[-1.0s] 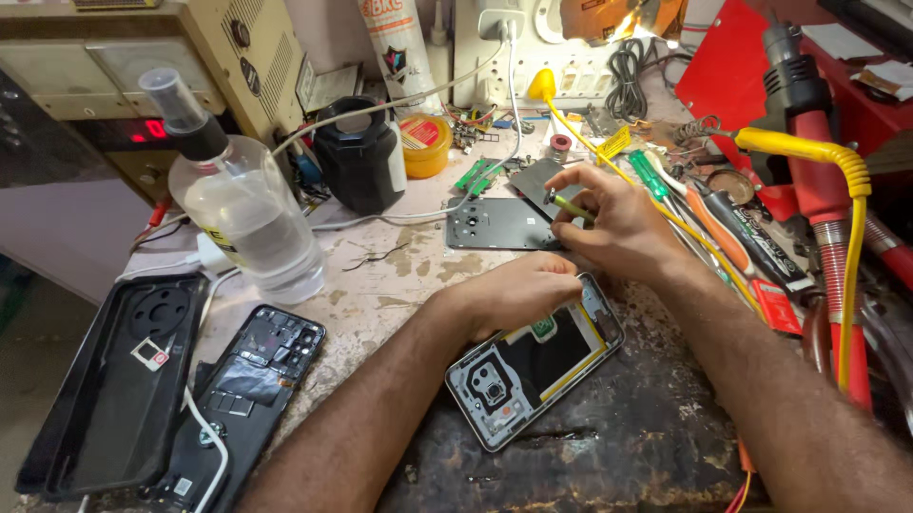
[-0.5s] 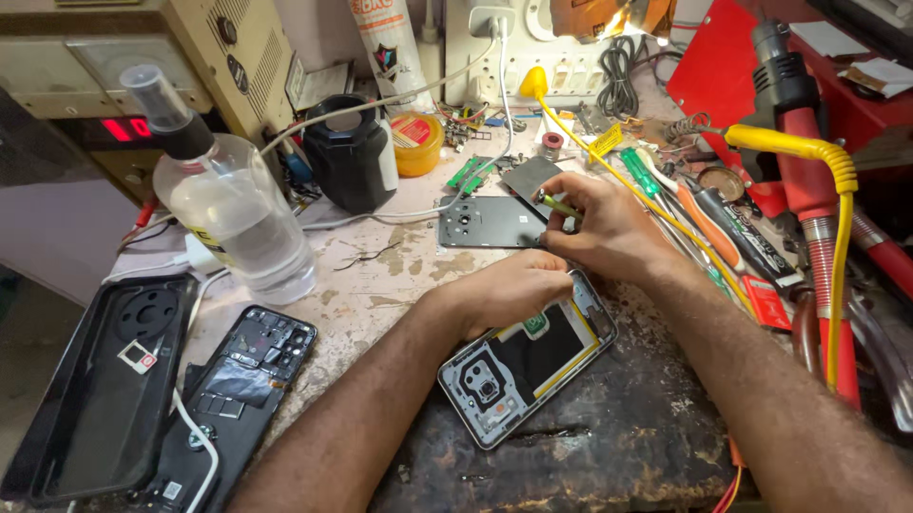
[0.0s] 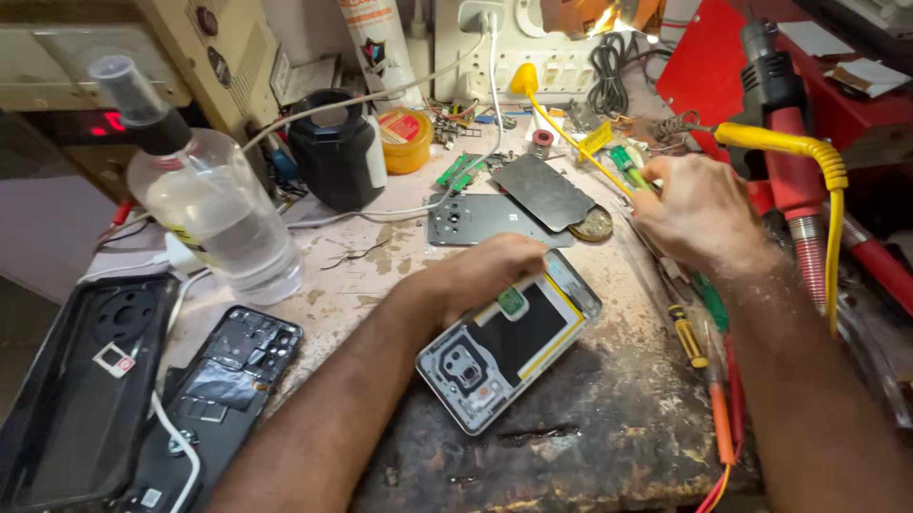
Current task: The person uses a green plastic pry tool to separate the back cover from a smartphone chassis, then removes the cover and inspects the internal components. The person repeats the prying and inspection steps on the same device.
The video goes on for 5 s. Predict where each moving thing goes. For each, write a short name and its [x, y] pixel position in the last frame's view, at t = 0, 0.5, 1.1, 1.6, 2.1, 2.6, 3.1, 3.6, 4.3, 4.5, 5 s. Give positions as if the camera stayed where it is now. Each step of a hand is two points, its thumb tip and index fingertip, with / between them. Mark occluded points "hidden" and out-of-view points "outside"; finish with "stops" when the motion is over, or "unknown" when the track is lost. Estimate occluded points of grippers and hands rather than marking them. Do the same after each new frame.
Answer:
opened smartphone with silver frame: [509, 342] [511, 312] [508, 301] [505, 287] [509, 273] [543, 208] [551, 195] [552, 214] [517, 190] [483, 198] [484, 218]
thin yellow-green pry tool: [638, 180] [632, 221] [643, 256] stops
left hand: [542, 269]/[534, 281] [520, 225]/[527, 241] [513, 216]/[521, 230] [499, 205]/[519, 218] [487, 176]/[522, 198] [545, 179]/[573, 163] [601, 270]/[553, 125] [584, 289]/[556, 125] [504, 149]/[441, 157] [480, 142]/[429, 145] [487, 151]/[476, 155]
right hand: [642, 195]/[642, 185] [642, 238]/[650, 206] [623, 242]/[642, 214] [567, 206]/[556, 202] [559, 196]/[546, 186] [586, 154]/[577, 133] [613, 208]/[595, 122] [605, 215]/[577, 149] [595, 179]/[595, 152] [547, 233]/[542, 198] [539, 244]/[529, 214]

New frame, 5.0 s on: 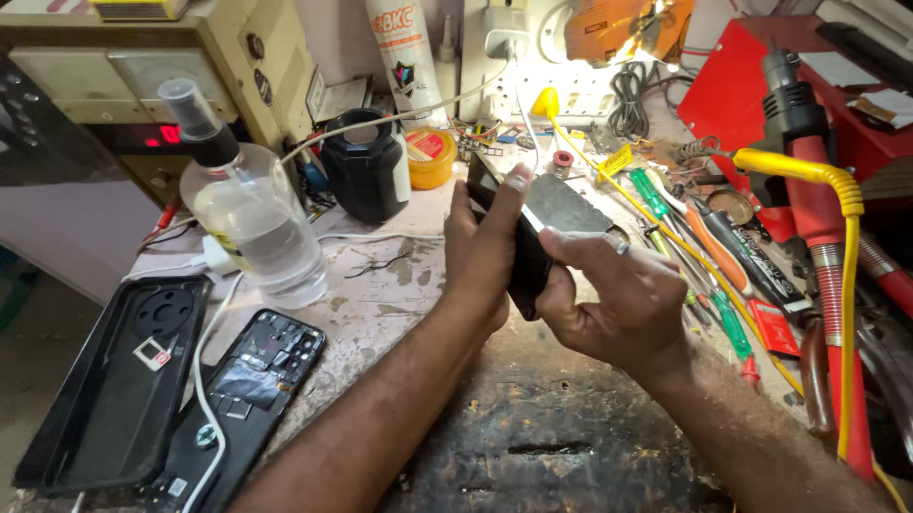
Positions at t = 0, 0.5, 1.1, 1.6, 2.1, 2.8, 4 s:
opened smartphone with silver frame: [511, 235] [495, 218] [488, 208] [490, 204] [490, 210] [498, 219] [589, 265]
left hand: [517, 172]/[504, 176] [508, 168]/[435, 152] [513, 173]/[430, 129] [525, 180]/[440, 116] [496, 157]/[466, 131] [484, 177]/[487, 140] [624, 318]/[550, 167]
right hand: [563, 262]/[555, 233] [546, 276]/[562, 221] [536, 291]/[540, 229] [537, 289]/[544, 226] [517, 306]/[523, 223] [520, 313]/[525, 250] [611, 218]/[594, 161]

